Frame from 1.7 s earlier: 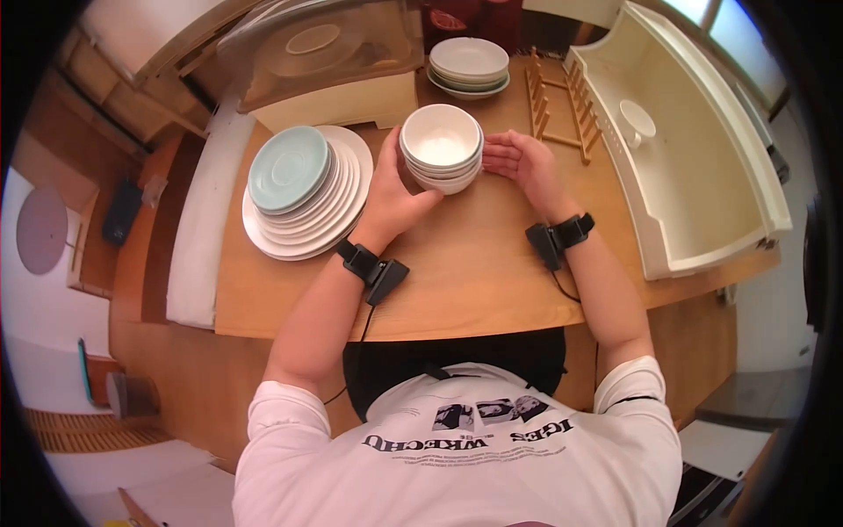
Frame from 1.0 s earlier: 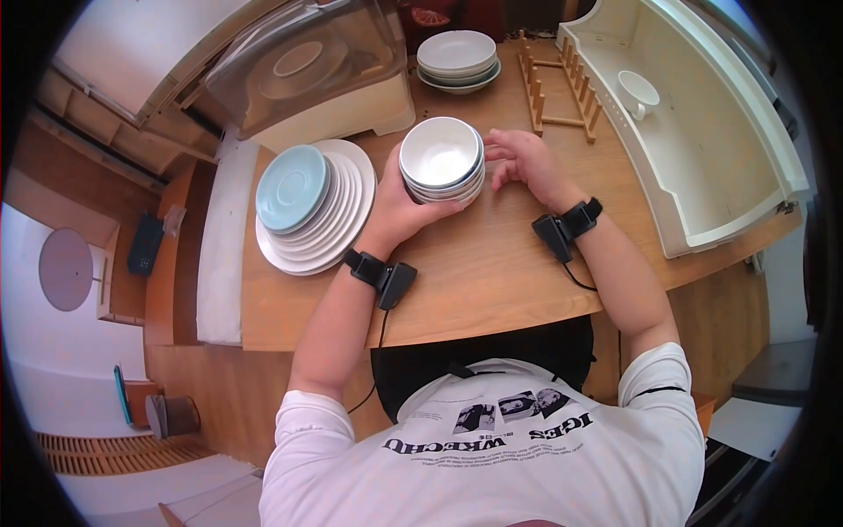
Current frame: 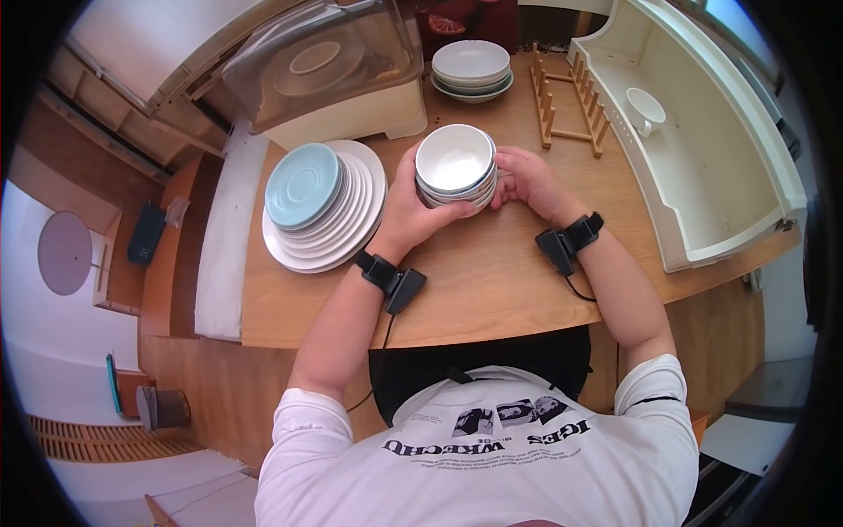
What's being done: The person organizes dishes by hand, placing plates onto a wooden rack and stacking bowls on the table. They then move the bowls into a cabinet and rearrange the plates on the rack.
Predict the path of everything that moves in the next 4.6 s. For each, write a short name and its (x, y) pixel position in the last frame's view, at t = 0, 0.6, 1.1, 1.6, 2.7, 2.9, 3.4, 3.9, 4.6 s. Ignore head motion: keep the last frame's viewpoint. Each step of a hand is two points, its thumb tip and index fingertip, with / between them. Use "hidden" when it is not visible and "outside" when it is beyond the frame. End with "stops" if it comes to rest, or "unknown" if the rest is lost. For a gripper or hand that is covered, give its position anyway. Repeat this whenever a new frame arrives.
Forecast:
small white bowl with blue pattern: (454, 158) (454, 158) (453, 159) (453, 160) (449, 162) (435, 164) (381, 185) (373, 186) (454, 123)
pale blue bowl with orange flowers: (456, 174) (454, 174) (457, 176) (456, 175) (452, 175) (452, 173) hidden hidden (440, 161)
left hand: (471, 210)/(433, 138) (471, 209)/(424, 138) (470, 211)/(429, 139) (468, 209)/(421, 136) (471, 212)/(421, 130) (468, 212)/(423, 136) (463, 209)/(416, 137) (459, 203)/(410, 135) (461, 205)/(407, 136)
right hand: (496, 156)/(480, 158) (493, 161)/(480, 159) (494, 157)/(480, 160) (494, 166)/(479, 160) (488, 175)/(475, 159) (489, 171)/(484, 142) (435, 200)/(421, 120) (417, 189)/(415, 118) (478, 112)/(498, 59)

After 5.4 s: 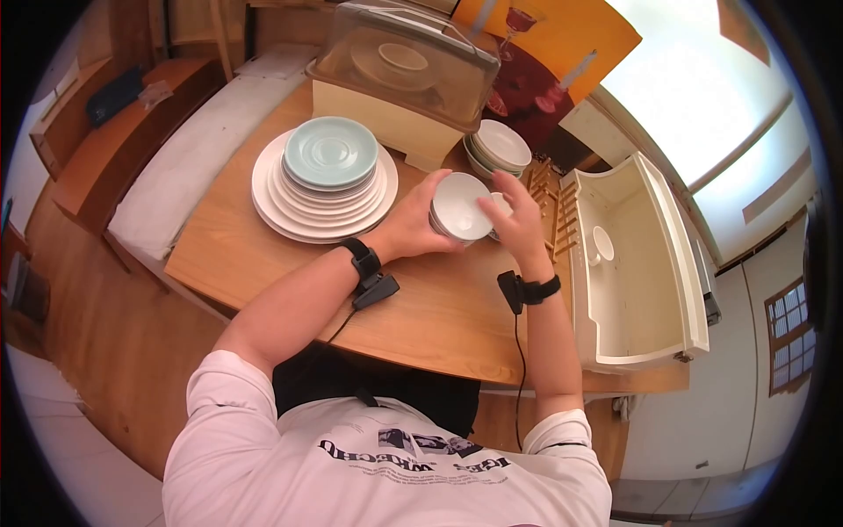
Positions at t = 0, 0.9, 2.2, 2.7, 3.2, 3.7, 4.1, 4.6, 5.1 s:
pale blue bowl with orange flowers: (462, 206) (510, 249) (517, 251) stops
white bowl with floral pattern: hidden (458, 210) (454, 209) (466, 206) (462, 272) (455, 276) stops
white bowl with floral pattern: hidden hidden hidden (438, 217) (443, 198) (443, 197) (439, 193) (503, 187) (569, 273)
white bowl with red flowers: hidden hidden hidden hidden hidden hidden hidden (447, 204) (437, 189)
left hand: (460, 248)/(450, 172) (461, 249)/(446, 178) (457, 256)/(450, 182) (456, 252)/(454, 186) (453, 235)/(419, 166) (454, 236)/(425, 168) (454, 239)/(434, 169) (451, 237)/(431, 173) (438, 214)/(440, 205)
right hand: (476, 205)/(500, 172) (495, 268)/(529, 215) (439, 238)/(468, 175) (457, 229)/(486, 168) (458, 303)/(469, 236) (442, 285)/(461, 222) (433, 218)/(455, 166) (498, 197)/(534, 158) (562, 274)/(589, 254)

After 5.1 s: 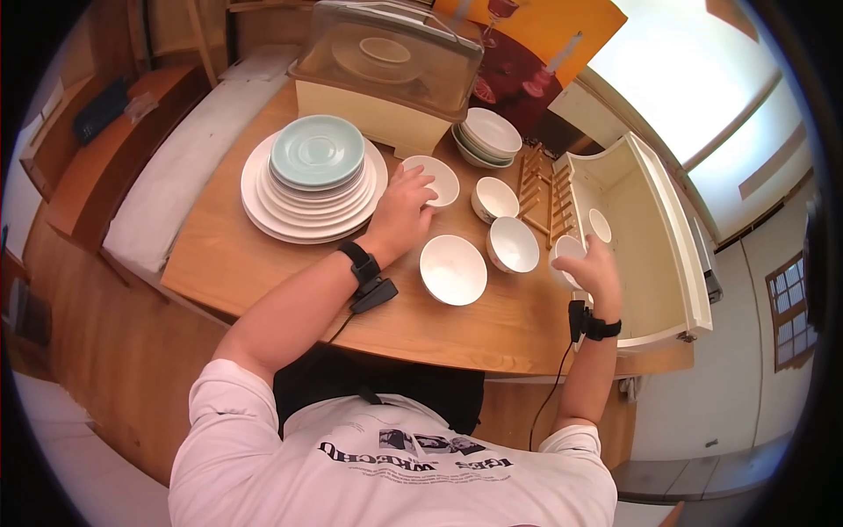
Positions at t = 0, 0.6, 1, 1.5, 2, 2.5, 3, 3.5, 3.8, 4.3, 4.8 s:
pale blue bowl with orange flowers: (512, 245) (512, 245) (505, 243) (488, 232) (489, 231) (492, 255) stops
white bowl with floral pattern: (453, 269) (453, 269) (445, 250) (424, 234) (426, 236) (432, 241) stops
white bowl with floral pattern: (568, 261) (555, 261) (539, 262) (539, 262) (539, 262) (539, 262) (539, 262) (532, 247) stops
left hand: (431, 208)/(433, 198) (441, 235)/(436, 228) (428, 219)/(431, 213) (414, 202)/(431, 198) (422, 208)/(437, 205) (427, 217)/(441, 207) (429, 219)/(444, 207) (431, 215)/(441, 208) (431, 210)/(437, 205) (422, 189)/(424, 179) (421, 193)/(423, 181)
right hand: (560, 261)/(587, 239) (543, 272)/(561, 244) (526, 251)/(544, 246) (508, 237)/(522, 243) (500, 220)/(503, 207) (508, 233)/(485, 212) (542, 229)/(542, 221) (548, 241)/(546, 240) (538, 229)/(542, 239) (550, 216)/(547, 241) (553, 217)/(553, 212)

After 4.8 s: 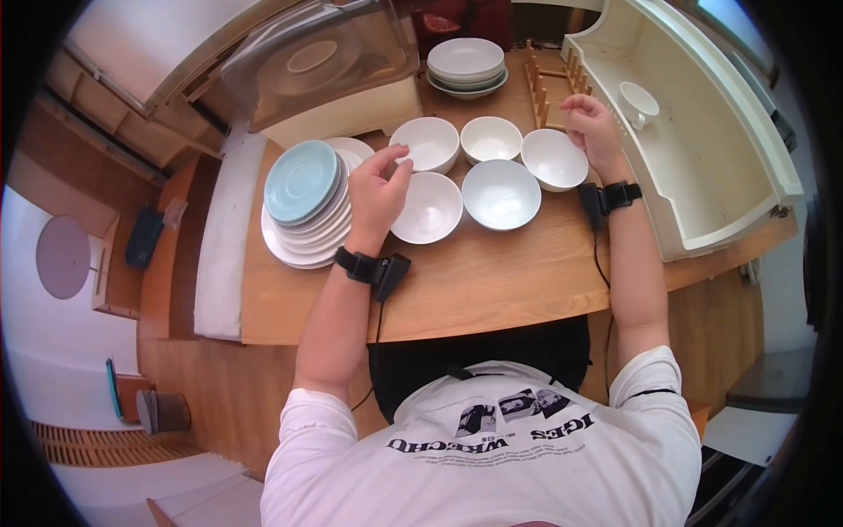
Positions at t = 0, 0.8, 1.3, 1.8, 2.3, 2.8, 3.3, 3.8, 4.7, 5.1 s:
white bowl with floral pattern: (555, 159) (555, 159) (555, 159) (555, 159) (555, 159) (576, 154) (452, 124) (429, 139) (437, 148) (437, 148)
left hand: (406, 164)/(404, 150) (408, 164)/(409, 157) (408, 164)/(409, 158) (409, 164)/(409, 158) (408, 163)/(409, 157) (414, 171)/(391, 136) (423, 180)/(391, 136) (425, 174)/(410, 142) (421, 171)/(414, 161) (408, 192)/(400, 191)
right hand: (567, 114)/(565, 108) (586, 115)/(581, 107) (584, 115)/(580, 111) (578, 118)/(575, 111) (577, 118)/(574, 115) (597, 142)/(601, 150) (478, 113)/(485, 125) (449, 128)/(451, 115) (532, 172)/(545, 186) (543, 169)/(553, 181)

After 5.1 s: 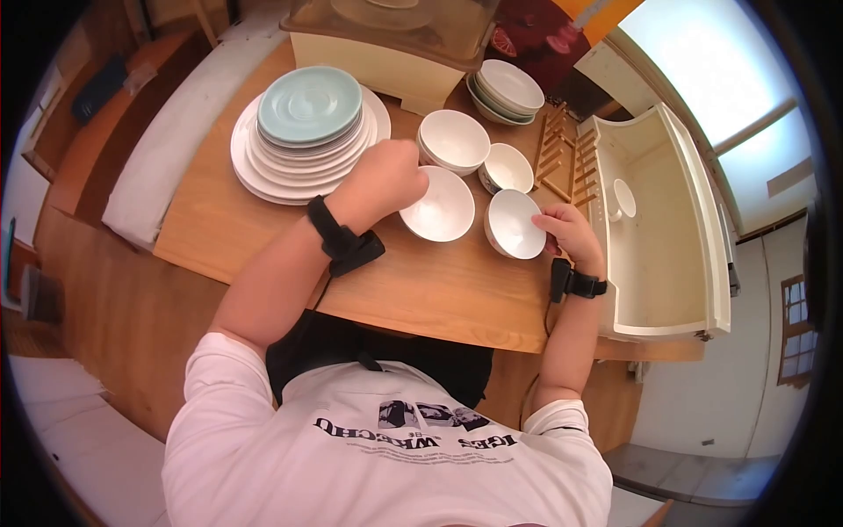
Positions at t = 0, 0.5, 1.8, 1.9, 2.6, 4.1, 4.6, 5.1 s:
pale blue bowl with orange flowers: (515, 224) (522, 228) (522, 230) (524, 230) (502, 140) (465, 156) (463, 154) (469, 143)
white bowl with floral pattern: (437, 204) (485, 142) (472, 144) (472, 147) (445, 74) (468, 134) (467, 131) (447, 76)
left hand: (415, 175)/(404, 169) (442, 134)/(436, 146) (430, 138)/(430, 150) (431, 140)/(432, 152) (409, 84)/(412, 94) (443, 121)/(450, 127) (439, 124)/(454, 117) (411, 90)/(431, 78)
right hand: (535, 216)/(537, 231) (533, 220)/(532, 234) (532, 228)/(532, 239) (533, 227)/(534, 238) (521, 156)/(512, 179) (501, 143)/(496, 174) (499, 142)/(491, 174) (495, 152)/(493, 173)

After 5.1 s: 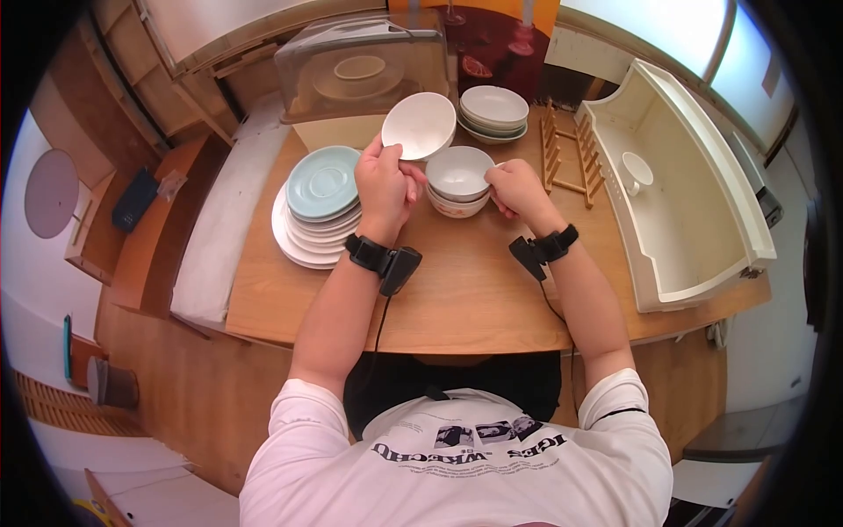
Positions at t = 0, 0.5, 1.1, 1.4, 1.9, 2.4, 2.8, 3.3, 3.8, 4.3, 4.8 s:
pale blue bowl with orange flowers: (461, 174) (520, 121) (458, 170) (457, 171) (458, 172) (459, 169) (497, 134) (519, 127) (507, 150) (550, 196) (553, 247)
white bowl with floral pattern: (419, 126) (454, 170) (459, 196) (459, 196) (459, 196) (459, 196) (452, 175) (441, 149) (436, 146) (475, 203) (485, 252)
left hand: (398, 147)/(411, 131) (433, 171)/(446, 164) (417, 151)/(433, 169) (430, 162)/(440, 174) (425, 155)/(440, 172) (422, 154)/(438, 172) (429, 177)/(441, 165) (415, 158)/(422, 164) (408, 155)/(406, 165) (443, 187)/(453, 186) (463, 237)/(474, 228)
right hand: (491, 173)/(495, 192) (544, 140)/(547, 158) (484, 172)/(495, 192) (479, 175)/(494, 195) (479, 179)/(494, 195) (488, 172)/(494, 193) (520, 146)/(526, 167) (543, 144)/(548, 165) (535, 155)/(543, 177) (575, 193)/(586, 212) (575, 242)/(587, 257)

